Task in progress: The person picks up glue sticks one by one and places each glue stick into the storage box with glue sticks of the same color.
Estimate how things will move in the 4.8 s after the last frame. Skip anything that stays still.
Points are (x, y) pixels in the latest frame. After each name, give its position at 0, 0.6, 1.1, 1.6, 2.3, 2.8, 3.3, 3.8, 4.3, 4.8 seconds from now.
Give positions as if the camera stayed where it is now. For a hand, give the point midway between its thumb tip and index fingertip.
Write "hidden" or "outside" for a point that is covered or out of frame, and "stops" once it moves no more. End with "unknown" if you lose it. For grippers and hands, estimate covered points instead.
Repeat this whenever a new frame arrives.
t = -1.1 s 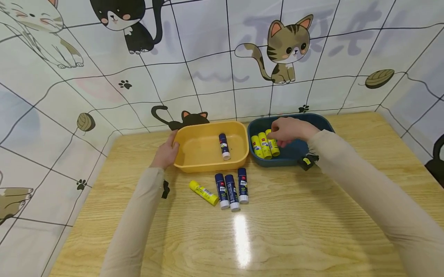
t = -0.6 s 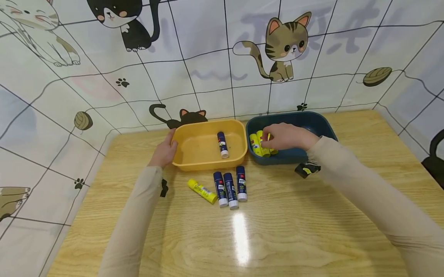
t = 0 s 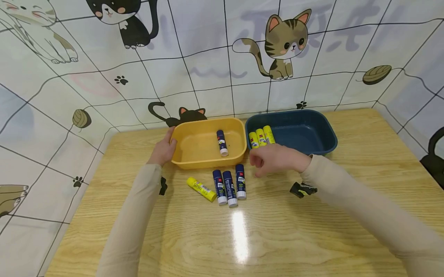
dark blue glue stick: (241, 182) (241, 182) (240, 182) (242, 187) (243, 188) (241, 180) (236, 163) (234, 145) (227, 137) (229, 141)
right hand: (257, 172) (247, 183) (241, 184) (245, 188) (246, 189) (244, 181) (240, 164) (238, 148) (230, 140) (230, 141)

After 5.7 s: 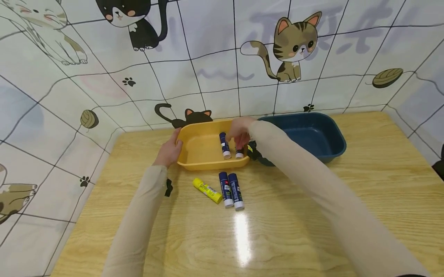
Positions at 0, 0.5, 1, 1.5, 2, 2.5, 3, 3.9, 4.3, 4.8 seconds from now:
dark blue glue stick: (236, 192) (236, 192) (236, 192) (236, 192) (236, 192) (239, 190) (243, 187) (233, 167) (230, 151) (229, 140)
right hand: (233, 142) (236, 149) (237, 164) (241, 187) (237, 188) (238, 186) (242, 182) (233, 163) (230, 147) (228, 134)

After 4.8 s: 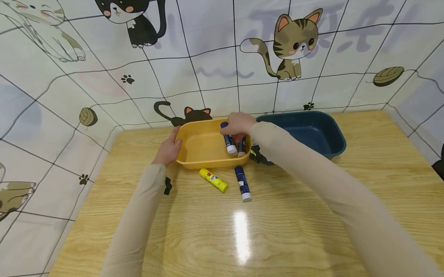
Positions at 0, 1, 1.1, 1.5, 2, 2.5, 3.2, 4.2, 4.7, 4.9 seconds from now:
dark blue glue stick: (243, 183) (243, 183) (243, 183) (243, 183) (243, 183) (243, 183) (265, 179) (259, 178) (257, 183) (255, 185)
right hand: (228, 133) (228, 136) (227, 137) (226, 138) (231, 149) (245, 160) (256, 174) (263, 182) (261, 186) (258, 189)

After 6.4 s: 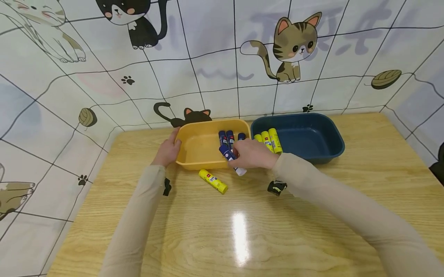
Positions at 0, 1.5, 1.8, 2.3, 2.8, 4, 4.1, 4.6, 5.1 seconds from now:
dark blue glue stick: (232, 160) (226, 142) (227, 142) stops
yellow glue stick: (213, 181) (213, 181) (213, 181) (213, 181) (213, 181) (212, 182) (211, 183) (214, 186) (223, 190)
right hand: (236, 163) (228, 141) (229, 140) (227, 146) (221, 165) (224, 187) (222, 189) (225, 192) (235, 196)

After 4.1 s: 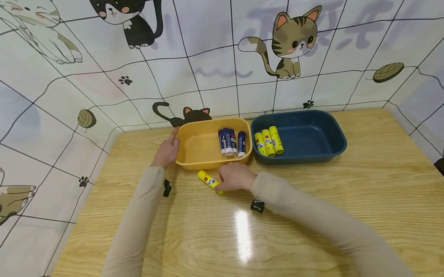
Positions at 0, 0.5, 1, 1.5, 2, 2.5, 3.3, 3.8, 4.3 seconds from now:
yellow glue stick: (212, 182) (214, 186) (223, 189) (237, 177) (256, 156) (277, 138) (275, 138) (285, 135) (298, 131)
right hand: (223, 188) (226, 192) (236, 195) (249, 184) (270, 165) (287, 146) (281, 145) (287, 146) (296, 144)

